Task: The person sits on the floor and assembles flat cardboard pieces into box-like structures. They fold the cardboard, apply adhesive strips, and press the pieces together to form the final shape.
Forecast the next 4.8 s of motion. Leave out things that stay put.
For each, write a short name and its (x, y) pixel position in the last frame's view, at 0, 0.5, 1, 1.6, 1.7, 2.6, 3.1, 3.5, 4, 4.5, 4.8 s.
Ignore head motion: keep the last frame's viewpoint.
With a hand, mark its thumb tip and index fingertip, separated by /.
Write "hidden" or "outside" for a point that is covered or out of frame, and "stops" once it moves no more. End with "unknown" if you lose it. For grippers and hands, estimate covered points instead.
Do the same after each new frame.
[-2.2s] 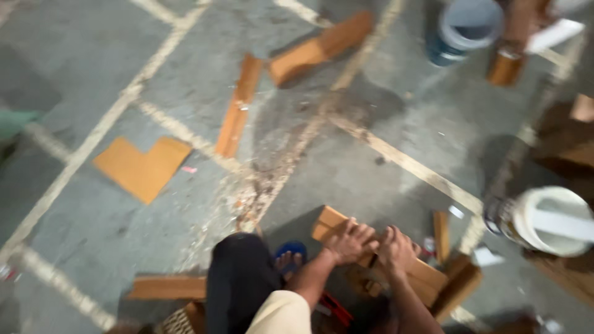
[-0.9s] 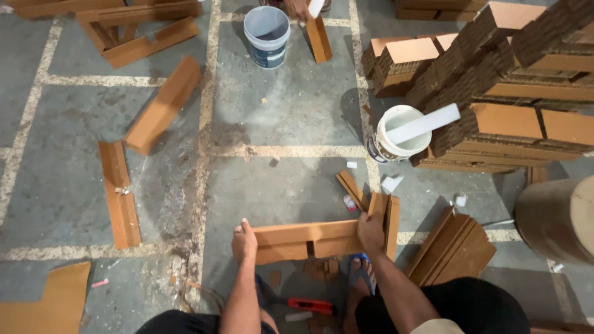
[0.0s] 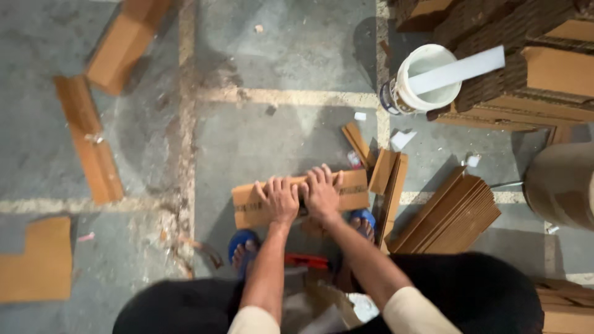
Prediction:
cardboard honeycomb block assembly: (301, 198) (299, 193) (297, 213) (300, 203) (299, 200) (301, 205) (303, 196) (298, 202) (297, 181) (298, 199) (303, 199)
left hand: (296, 188)/(288, 179) (298, 182)/(286, 177) (253, 205)/(244, 203) (281, 229)/(279, 190) (278, 227)/(279, 190) (296, 202)/(282, 188) (261, 192)/(246, 180) (234, 189)/(231, 188) (210, 195)/(229, 193) (286, 217)/(260, 188) (286, 211)/(289, 184)
right hand: (305, 186)/(310, 174) (302, 183)/(307, 175) (340, 188)/(345, 185) (316, 225)/(317, 181) (317, 224)/(317, 181) (304, 198)/(314, 182) (352, 176)/(358, 166) (359, 174)/(359, 166) (370, 163)/(364, 174) (326, 212)/(339, 172) (320, 214)/(315, 177)

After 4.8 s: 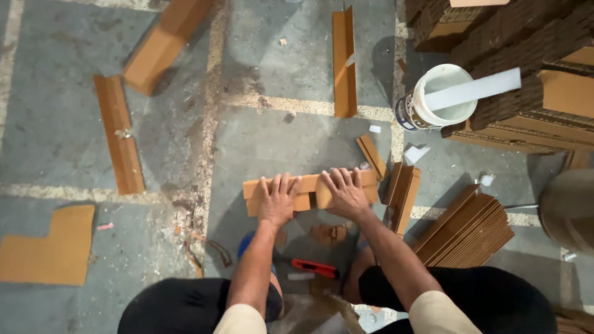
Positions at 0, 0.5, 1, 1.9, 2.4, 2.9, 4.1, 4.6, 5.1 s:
cardboard honeycomb block assembly: (311, 192) (311, 187) (306, 189) (303, 183) (301, 181) (301, 180) (307, 237) stops
notched cardboard angle strip: (344, 63) (344, 63) (344, 63) (344, 63) (341, 28) (328, 72) (271, 201) (356, 289) (339, 317)
left hand: (293, 204)/(298, 177) (293, 205)/(296, 176) (235, 192)/(230, 189) (303, 172)/(294, 159) (303, 174)/(293, 167) (302, 167)/(289, 154) (320, 210)/(312, 204) (351, 266)/(349, 239) (320, 250)/(318, 203)
right hand: (326, 208)/(324, 171) (326, 207)/(327, 170) (364, 174)/(373, 163) (339, 132)/(356, 114) (327, 93)/(360, 80) (323, 111)/(327, 115) (310, 238)/(314, 224) (344, 255)/(360, 188) (334, 257)/(343, 215)

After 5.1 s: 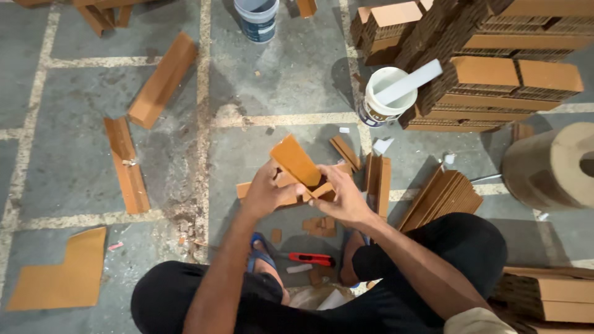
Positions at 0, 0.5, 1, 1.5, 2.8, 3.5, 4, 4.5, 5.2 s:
notched cardboard angle strip: (303, 169) (298, 187) (298, 185) (300, 189) (278, 141) (250, 164) (284, 180) (296, 201) (295, 197)
left hand: (301, 189)/(298, 154) (304, 175)/(299, 175) (304, 175)/(297, 168) (305, 176)/(300, 165) (308, 176)/(308, 175) (210, 139)/(214, 123) (230, 161)/(233, 165) (244, 210)/(233, 212) (254, 205)/(235, 204)
right hand: (314, 201)/(318, 166) (305, 199)/(310, 191) (305, 202)/(304, 185) (308, 197)/(306, 183) (308, 191)/(310, 174) (328, 193)/(323, 176) (314, 205)/(312, 174) (322, 206)/(312, 190) (309, 214)/(306, 177)

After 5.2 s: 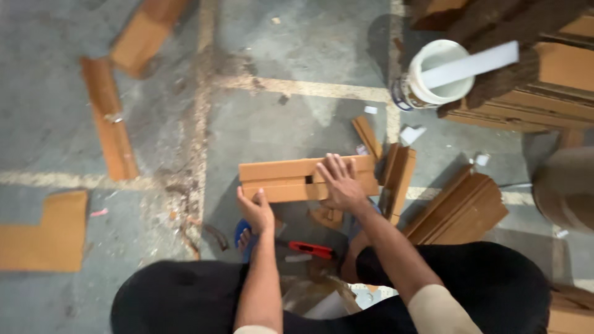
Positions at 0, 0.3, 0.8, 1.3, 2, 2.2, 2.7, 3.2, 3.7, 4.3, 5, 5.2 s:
left hand: (260, 190)/(238, 188) (256, 191)/(237, 190) (260, 185)/(242, 185) (259, 187)/(244, 185) (263, 188)/(228, 186) (303, 202)/(288, 163) (292, 187)/(297, 165) (298, 198)/(298, 163) (298, 201)/(297, 160) (265, 203)/(267, 163) (291, 197)/(291, 162) (294, 197)/(293, 160)
right hand: (321, 205)/(320, 163) (319, 199)/(314, 159) (319, 193)/(314, 158) (335, 194)/(329, 157) (336, 202)/(332, 158) (339, 201)/(335, 157) (336, 195)/(336, 156) (321, 202)/(318, 159) (321, 197)/(320, 156) (339, 192)/(338, 154) (311, 198)/(307, 159) (308, 198)/(305, 157)

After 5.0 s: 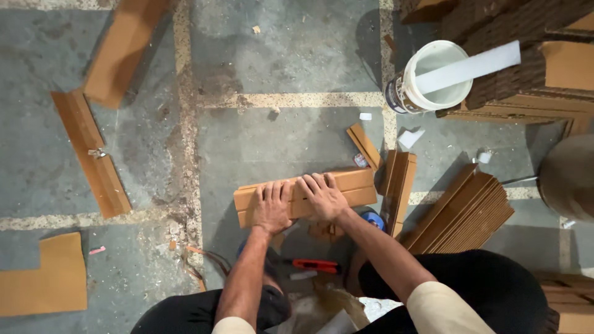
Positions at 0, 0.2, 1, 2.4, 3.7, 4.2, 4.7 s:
notched cardboard angle strip: (306, 208) (306, 207) (308, 206) (306, 203) (307, 184) stops
left hand: (289, 216)/(285, 182) (292, 216)/(287, 180) (264, 224)/(258, 185) (268, 224)/(262, 183) (262, 187)/(248, 178) (297, 185)/(288, 171) (295, 181)/(286, 171)
right hand: (309, 217)/(302, 178) (306, 218)/(299, 176) (344, 210)/(341, 168) (341, 212)/(339, 171) (357, 172)/(369, 160) (305, 172)/(310, 157) (318, 169)/(331, 154)

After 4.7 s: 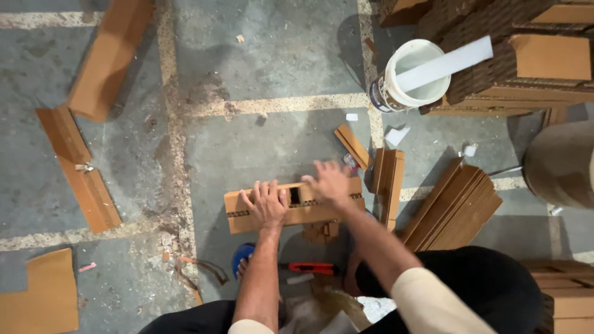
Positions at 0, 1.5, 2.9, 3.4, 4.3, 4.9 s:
cardboard honeycomb block assembly: (294, 204) (291, 208) (298, 194) (296, 192) (291, 193) (297, 198)
notched cardboard angle strip: (293, 194) (289, 196) (297, 184) (295, 182) (294, 203) (299, 207)
left hand: (282, 191)/(273, 181) (277, 195)/(271, 187) (229, 174)/(221, 174) (224, 177)/(228, 183) (206, 198)/(215, 194) (293, 222)/(282, 182)
right hand: (304, 178)/(317, 162) (319, 193)/(326, 173) (310, 216)/(306, 178) (304, 215)/(307, 177) (364, 164)/(358, 160) (311, 215)/(303, 176)

